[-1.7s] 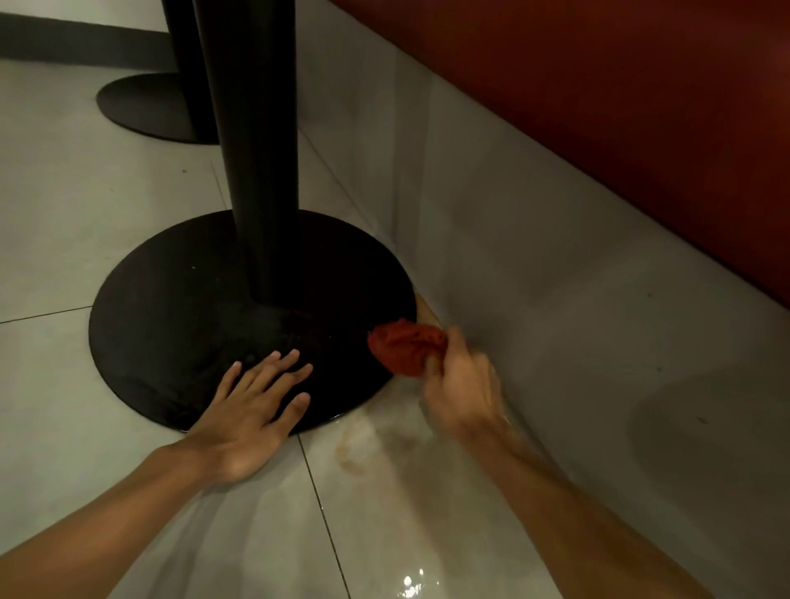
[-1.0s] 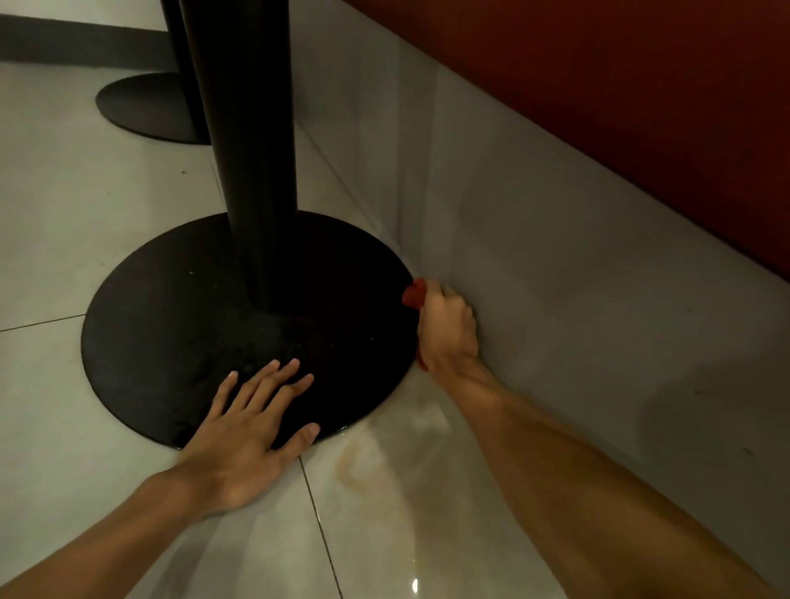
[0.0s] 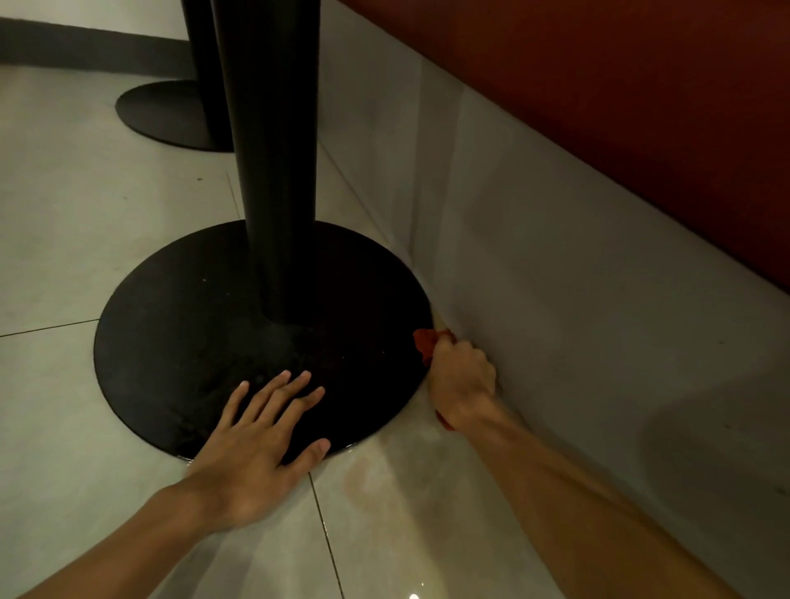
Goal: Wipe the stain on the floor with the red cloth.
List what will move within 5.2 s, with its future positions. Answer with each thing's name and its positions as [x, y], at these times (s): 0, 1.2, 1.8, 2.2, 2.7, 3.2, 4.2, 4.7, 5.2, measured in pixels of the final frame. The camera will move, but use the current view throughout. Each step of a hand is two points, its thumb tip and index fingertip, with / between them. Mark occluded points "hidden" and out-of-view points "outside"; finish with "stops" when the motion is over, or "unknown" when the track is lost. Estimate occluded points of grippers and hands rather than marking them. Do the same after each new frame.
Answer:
red cloth: [427, 342] [448, 409] [420, 309] [430, 350] [422, 320] [413, 422] [420, 402] [373, 472] [427, 393]
right hand: [446, 345]/[450, 338] [471, 379]/[468, 373] [434, 323]/[430, 317] [445, 350]/[444, 345] [432, 343]/[437, 312] [426, 447]/[424, 412] [436, 433]/[411, 418] [423, 477]/[375, 435] [451, 422]/[439, 372]

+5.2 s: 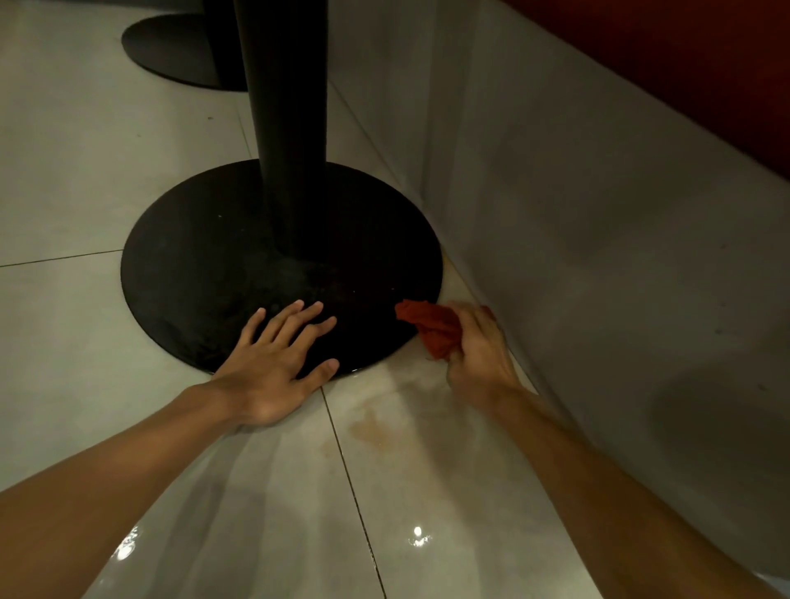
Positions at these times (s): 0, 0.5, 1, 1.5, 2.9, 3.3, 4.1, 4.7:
red cloth: [434, 327] [381, 383] [442, 329] [335, 413] [448, 504] [460, 322] [261, 422] [114, 470]
left hand: [332, 357]/[333, 313] [321, 348]/[334, 314] [323, 351]/[334, 314] [321, 351]/[332, 315] [311, 387]/[325, 358] [231, 484]/[228, 430] [196, 460]/[212, 423] [165, 487]/[157, 418]
right hand: [457, 354]/[447, 308] [391, 414]/[378, 360] [464, 344]/[443, 321] [359, 450]/[338, 396] [488, 539]/[458, 505] [472, 324]/[460, 313] [270, 456]/[274, 389] [112, 444]/[106, 451]

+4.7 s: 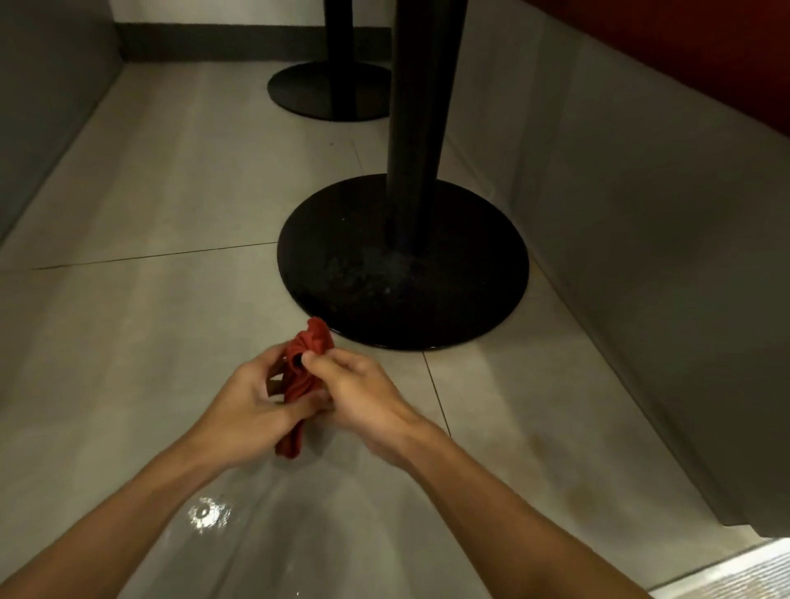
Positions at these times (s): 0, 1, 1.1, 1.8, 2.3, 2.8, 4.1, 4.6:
red cloth: [300, 377] [418, 376] [433, 382] [314, 342] [466, 415] [342, 364] [602, 373] [552, 444]
left hand: [328, 395]/[326, 347] [413, 401]/[415, 349] [433, 409]/[443, 358] [291, 370]/[312, 333] [447, 425]/[471, 393] [329, 388]/[337, 346] [403, 400]/[404, 359] [384, 423]/[383, 391]
right hand: [302, 358]/[292, 366] [499, 340]/[468, 316] [501, 344]/[470, 320] [495, 348]/[478, 325] [496, 349]/[477, 326] [499, 349]/[476, 328] [575, 367]/[581, 356] [519, 452]/[545, 426]

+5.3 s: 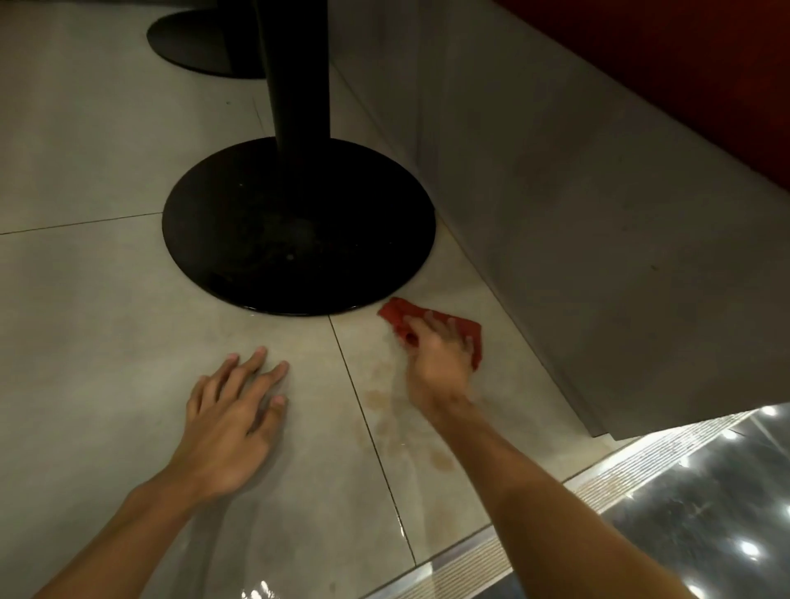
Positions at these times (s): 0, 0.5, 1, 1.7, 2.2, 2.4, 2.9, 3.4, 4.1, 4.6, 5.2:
red cloth: [426, 324] [369, 441] [472, 348] [294, 426] [300, 318] [207, 319] [304, 439] [393, 425] [357, 449] [234, 446] [315, 557]
left hand: [278, 396]/[284, 359] [276, 398]/[282, 358] [277, 401]/[282, 360] [261, 397]/[280, 361] [146, 500]/[127, 423] [155, 487]/[114, 416] [136, 499]/[118, 418] [186, 475]/[182, 404] [202, 486]/[192, 415] [101, 512]/[140, 440] [95, 523]/[132, 449]
right hand: [407, 339]/[407, 316] [370, 450]/[361, 443] [486, 366]/[484, 353] [296, 460]/[299, 436] [309, 309]/[305, 326] [225, 326]/[218, 321] [321, 474]/[295, 447] [424, 411]/[398, 411] [330, 479]/[350, 442] [252, 440]/[256, 427] [333, 568]/[324, 555]

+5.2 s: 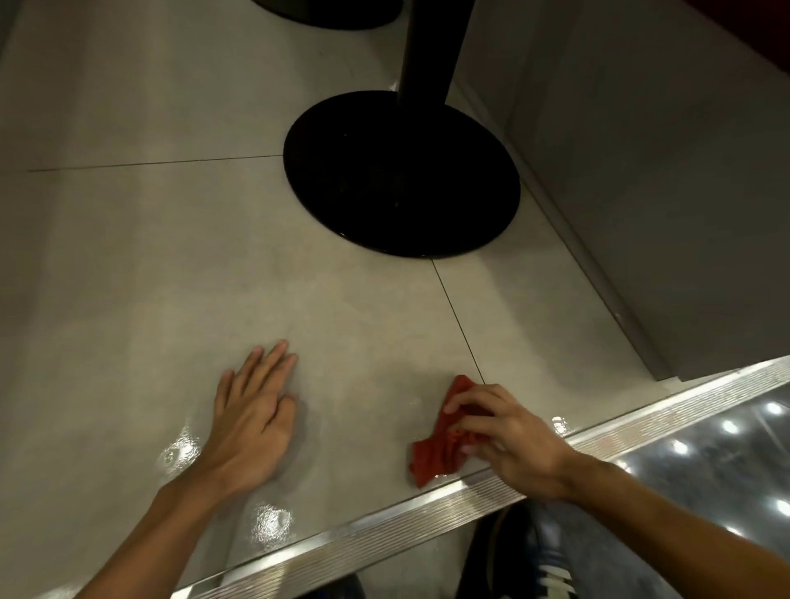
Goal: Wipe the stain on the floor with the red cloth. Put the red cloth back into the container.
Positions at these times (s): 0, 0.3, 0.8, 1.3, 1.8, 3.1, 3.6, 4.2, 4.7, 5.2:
red cloth: [443, 438] [456, 354] [466, 456] [474, 416] [427, 390] [342, 478] [401, 466] hidden hidden hidden
left hand: [285, 393]/[294, 347] [288, 391]/[294, 348] [298, 395]/[297, 351] [290, 392]/[295, 347] [291, 397]/[298, 357] [285, 395]/[297, 361] [294, 400]/[309, 383] unknown
right hand: [459, 446]/[449, 438] [474, 357]/[459, 353] [479, 469]/[470, 458] [493, 419]/[486, 416] [443, 364]/[424, 371] [375, 532]/[343, 497] [420, 461]/[402, 465] unknown

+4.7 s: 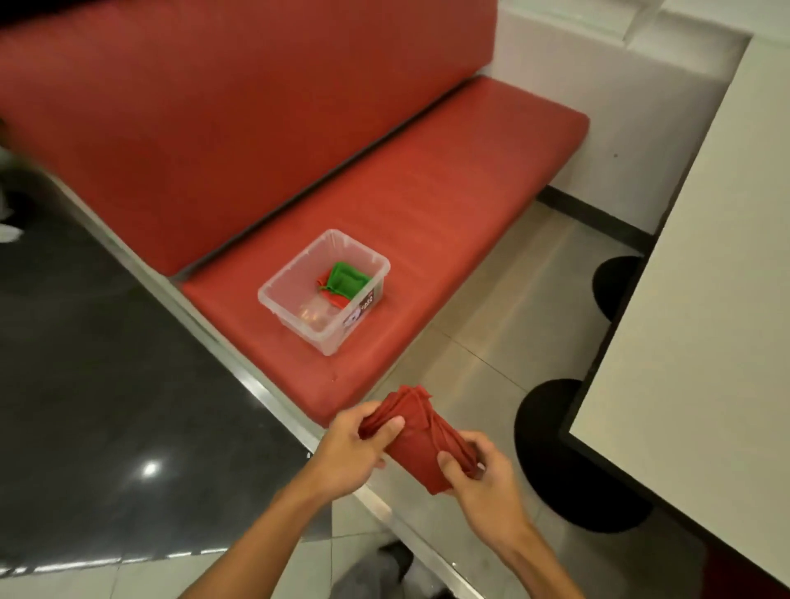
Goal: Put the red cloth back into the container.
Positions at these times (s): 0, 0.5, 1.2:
red cloth: [420, 437] [341, 314] [310, 307]
left hand: [402, 418]/[406, 422] [323, 301]/[320, 298] [288, 292]/[292, 287]
right hand: [438, 458]/[440, 444] [363, 329]/[366, 305] [328, 300]/[325, 298]

